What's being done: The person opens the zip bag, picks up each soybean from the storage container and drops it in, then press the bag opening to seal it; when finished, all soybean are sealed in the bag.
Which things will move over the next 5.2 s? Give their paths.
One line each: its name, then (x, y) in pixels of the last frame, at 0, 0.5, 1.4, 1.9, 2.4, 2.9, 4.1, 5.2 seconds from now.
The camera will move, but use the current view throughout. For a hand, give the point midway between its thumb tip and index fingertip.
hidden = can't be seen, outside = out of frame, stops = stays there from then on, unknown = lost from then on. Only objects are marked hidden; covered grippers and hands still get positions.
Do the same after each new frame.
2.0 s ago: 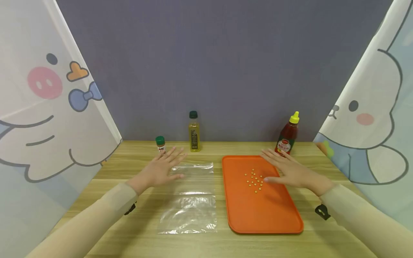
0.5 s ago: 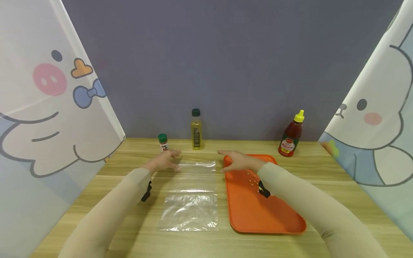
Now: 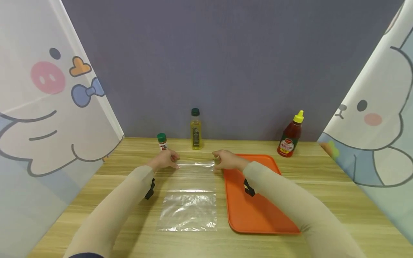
clear plastic zip bag: (191, 195) (190, 194) (193, 191) (196, 182) (198, 178) (197, 179) (198, 179) (198, 182)
left hand: (177, 166) (176, 167) (177, 163) (178, 155) (178, 151) (178, 154) (180, 158) (196, 159)
right hand: (212, 163) (210, 167) (209, 160) (211, 151) (211, 146) (214, 151) (199, 155) (203, 157)

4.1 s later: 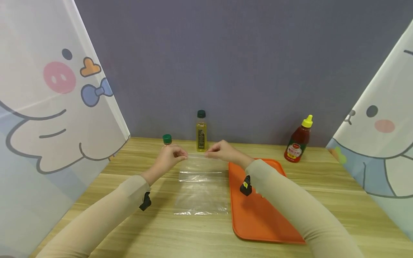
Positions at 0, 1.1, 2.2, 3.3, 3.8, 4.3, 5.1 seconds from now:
clear plastic zip bag: (203, 182) (203, 185) (203, 187) stops
left hand: (185, 160) (201, 162) (204, 164) (206, 163) (206, 163) (205, 165) (208, 171)

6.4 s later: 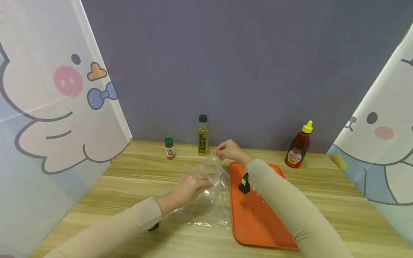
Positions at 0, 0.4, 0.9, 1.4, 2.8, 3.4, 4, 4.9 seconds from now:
left hand: (210, 191) (211, 182) (208, 176) (208, 175) (195, 170) (196, 173) stops
right hand: (214, 156) (214, 157) (217, 167) (223, 167) (223, 173) (241, 168) (262, 177) (262, 182)

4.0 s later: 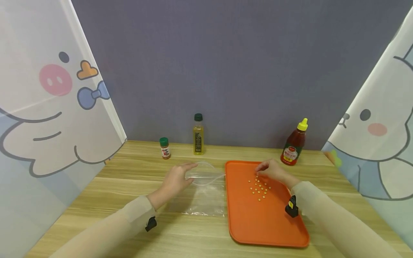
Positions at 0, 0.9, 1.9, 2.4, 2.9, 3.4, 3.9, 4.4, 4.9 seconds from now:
small yellow soybean: (257, 176) (256, 177) (249, 163) (231, 158) (211, 161) (204, 163) (204, 163) hidden hidden
right hand: (258, 176) (259, 181) (250, 166) (231, 161) (210, 163) (202, 165) (202, 166) (208, 164) (227, 161)

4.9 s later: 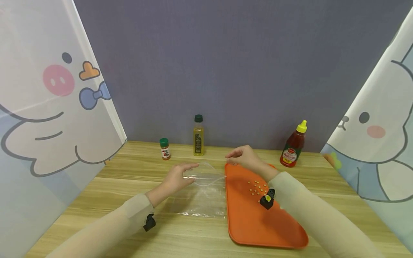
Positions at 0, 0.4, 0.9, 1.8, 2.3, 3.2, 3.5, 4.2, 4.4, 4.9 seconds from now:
small yellow soybean: (248, 182) (248, 182) (248, 182) (248, 182) (248, 179) (231, 167) (222, 165) (209, 166) (209, 166) hidden
right hand: (226, 162) (241, 168) (250, 181) (250, 186) (249, 181) (231, 169) (221, 168) (207, 169) (206, 170) (217, 166)

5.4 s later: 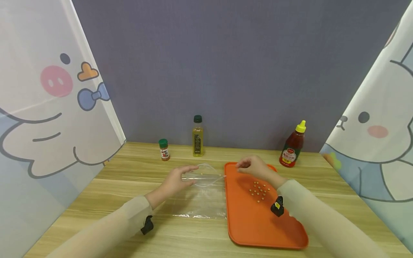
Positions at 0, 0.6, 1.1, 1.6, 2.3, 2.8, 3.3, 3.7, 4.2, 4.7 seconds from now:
small yellow soybean: (255, 182) (255, 182) (255, 182) (257, 179) (243, 169) (226, 167) (213, 165) (210, 167) hidden hidden
right hand: (238, 172) (257, 183) (259, 187) (259, 183) (244, 171) (225, 168) (212, 168) (209, 169) (215, 167) (233, 168)

